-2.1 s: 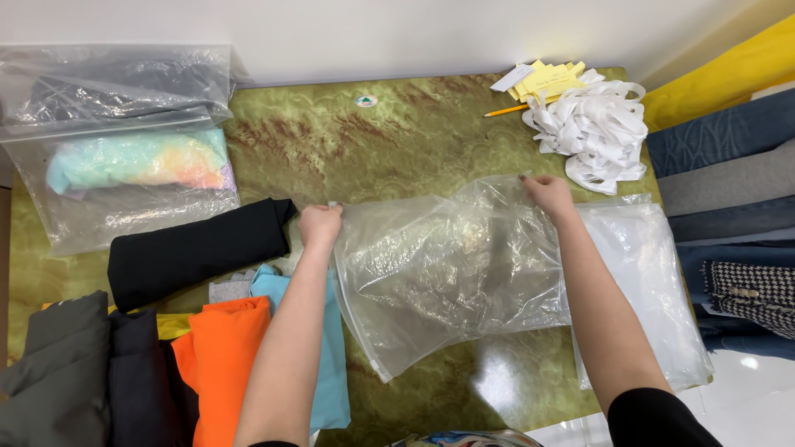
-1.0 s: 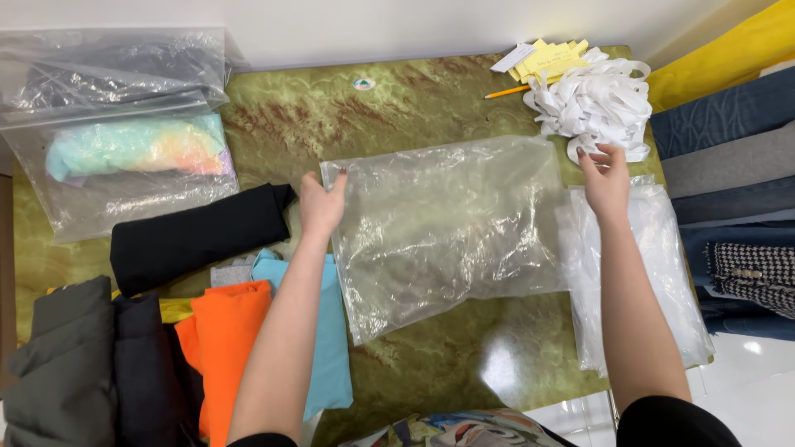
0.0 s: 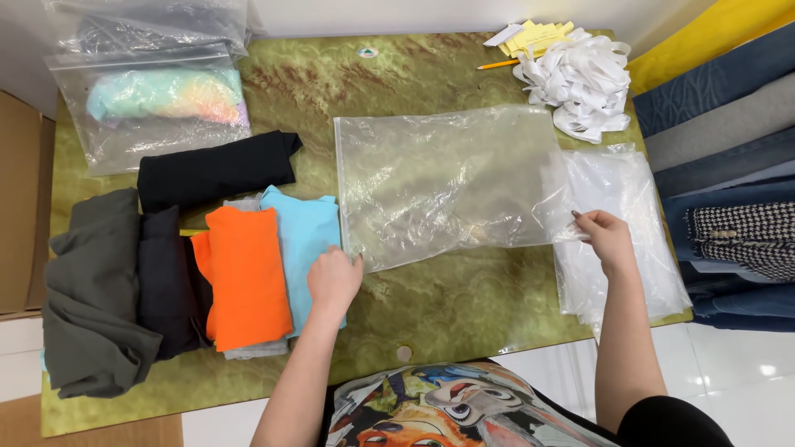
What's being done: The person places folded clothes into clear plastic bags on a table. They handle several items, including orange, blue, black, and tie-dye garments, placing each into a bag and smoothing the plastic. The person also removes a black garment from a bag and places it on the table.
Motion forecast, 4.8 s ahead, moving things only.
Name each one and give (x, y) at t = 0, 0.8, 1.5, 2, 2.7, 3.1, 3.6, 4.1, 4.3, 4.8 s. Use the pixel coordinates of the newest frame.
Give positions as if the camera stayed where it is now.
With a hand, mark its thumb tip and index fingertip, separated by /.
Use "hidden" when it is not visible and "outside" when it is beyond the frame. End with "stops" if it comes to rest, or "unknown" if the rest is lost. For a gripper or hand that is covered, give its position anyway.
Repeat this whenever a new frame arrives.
clear plastic zip bag: (452, 184) (461, 189) (453, 187) (425, 182) (407, 181) (399, 186) (395, 193) (393, 194) (393, 194) (397, 199)
left hand: (358, 260)/(341, 264) (391, 289)/(380, 254) (470, 222)/(463, 195) (464, 214)/(459, 196) (354, 187)/(356, 187) (367, 184)/(344, 163) (402, 214)/(380, 185) (399, 212)/(379, 184) (394, 193)/(380, 168) (388, 167)/(371, 139)
right hand: (577, 217)/(576, 222) (587, 217)/(586, 227) (570, 212)/(575, 219) (493, 188)/(498, 193) (395, 239)/(400, 240) (383, 255)/(390, 241) (392, 187)/(394, 157) (388, 188)/(392, 157) (394, 190)/(400, 161) (403, 207)/(411, 178)

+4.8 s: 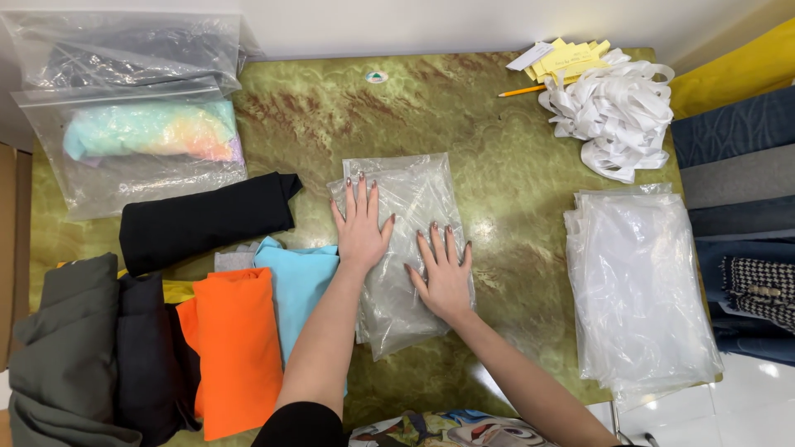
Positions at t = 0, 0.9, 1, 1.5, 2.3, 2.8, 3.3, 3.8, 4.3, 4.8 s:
clear plastic zip bag: (402, 248) (487, 261) (537, 273) (624, 286) (641, 287) (621, 276) stops
left hand: (392, 217)/(374, 185) (415, 247)/(388, 221) (425, 258)/(401, 231) (431, 291)/(418, 257) (431, 289)/(420, 257) (430, 292)/(419, 259) (427, 295)/(415, 263) (315, 279)/(297, 258) (256, 290)/(211, 253) (251, 285)/(215, 257)
right hand: (408, 267)/(418, 234) (531, 259)/(527, 255) (597, 273)/(592, 266) (701, 294)/(726, 290) (585, 245)/(635, 235) (631, 287)/(688, 281) (615, 304)/(657, 308) (471, 212)/(472, 189) (233, 153)/(260, 122) (175, 140)/(202, 140)

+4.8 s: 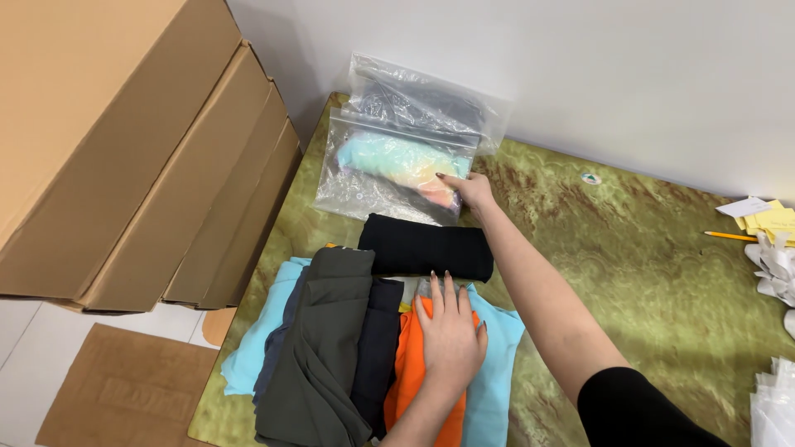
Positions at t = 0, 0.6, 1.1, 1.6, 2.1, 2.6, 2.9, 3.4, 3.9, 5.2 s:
clear plastic zip bag: (395, 168) (427, 184) (643, 291) (659, 295) (755, 296) (759, 354) (729, 359) (739, 393) (738, 397) (697, 364)
rolled tie-dye garment: (402, 165) (422, 167) (650, 285) (661, 296) (699, 301) (726, 322) stops
left hand: (483, 325)/(462, 287) (482, 331)/(465, 300) (480, 328)/(466, 304) (601, 369)/(591, 333) (693, 370)/(662, 329) (595, 337)/(608, 341) (582, 363)/(586, 361) (589, 381)/(590, 374) (594, 391)/(597, 380) (595, 386)/(587, 386)
right hand: (440, 177)/(451, 183) (473, 189)/(487, 169) (666, 344)/(675, 342) (712, 359)/(730, 363) outside (651, 416)/(662, 424) (635, 428)/(644, 433) (626, 438)/(640, 430) (633, 439)/(639, 430) (634, 399)/(650, 420)

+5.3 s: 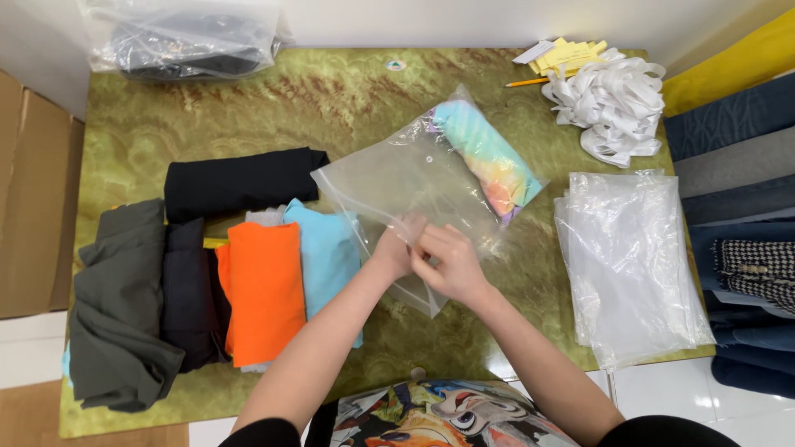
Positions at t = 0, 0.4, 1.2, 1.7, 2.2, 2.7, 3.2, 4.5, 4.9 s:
clear plastic zip bag: (429, 196) (425, 204) (410, 196) (409, 208) (411, 219) (421, 210) (452, 205) (487, 184) (479, 183)
rolled tie-dye garment: (486, 160) (486, 160) (484, 150) (480, 172) (440, 196) (419, 193) (408, 212) (256, 184) (245, 185)
left hand: (428, 246)/(425, 235) (445, 203)/(459, 178) (466, 184)/(485, 160) (478, 215)/(507, 186) (439, 223)/(449, 222) (442, 227)/(424, 177) (411, 246)/(402, 195) (260, 210)/(265, 156) (414, 207)/(411, 175)
right hand: (407, 252)/(423, 263) (426, 257)/(434, 264) (509, 162)/(509, 168) (513, 178)/(510, 185) (511, 172)/(507, 180) (508, 169)/(507, 177) (565, 151)/(561, 156) (606, 172)/(604, 187) (591, 188)/(592, 183)

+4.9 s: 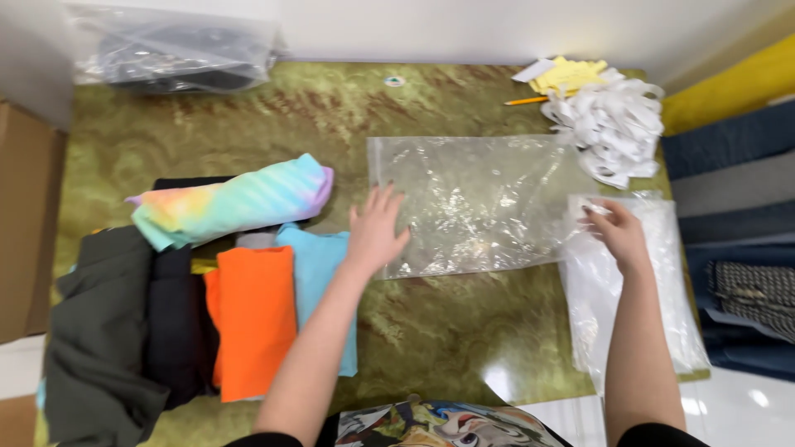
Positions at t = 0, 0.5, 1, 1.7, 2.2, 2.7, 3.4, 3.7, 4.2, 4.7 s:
clear plastic zip bag: (475, 205) (481, 210) (475, 207) (430, 201) (424, 200) (419, 201) stops
left hand: (407, 229)/(405, 195) (416, 252)/(408, 220) (419, 251)/(407, 219) (411, 243)/(404, 221) (390, 220)/(373, 204) (427, 211)/(413, 179) (419, 213)/(404, 177) stops
right hand: (588, 210)/(588, 204) (582, 243)/(591, 226) (590, 256)/(592, 260) (467, 221)/(477, 226) (392, 279)/(405, 262) (426, 188)/(437, 159) (414, 193)/(427, 161) stops

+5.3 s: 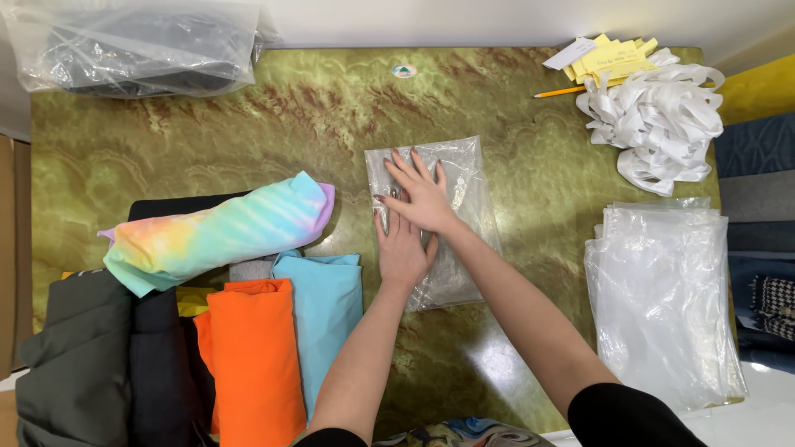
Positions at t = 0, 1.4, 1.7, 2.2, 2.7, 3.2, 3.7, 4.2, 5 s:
clear plastic zip bag: (432, 221) (685, 325) (700, 331) (669, 316) stops
clear bag with black garment: (143, 52) (143, 52) (143, 52) (143, 52) (143, 52) (142, 52) (249, 58) (518, 208) (495, 289)
left hand: (434, 239)/(417, 203) (461, 294)/(447, 262) (461, 296)/(448, 263) (452, 291)/(439, 263) (290, 236)/(256, 209) (278, 236)/(235, 205) (283, 232)/(243, 202) (312, 245)/(276, 216) (359, 290)/(370, 274)
right hand: (380, 200)/(385, 163) (754, 343)/(776, 325) (681, 295)/(731, 291) (641, 257)/(691, 246) (348, 167)/(352, 138) (246, 64)/(251, 65) (377, 27)/(382, 30) (597, 272)/(603, 287) (436, 404)/(419, 385)

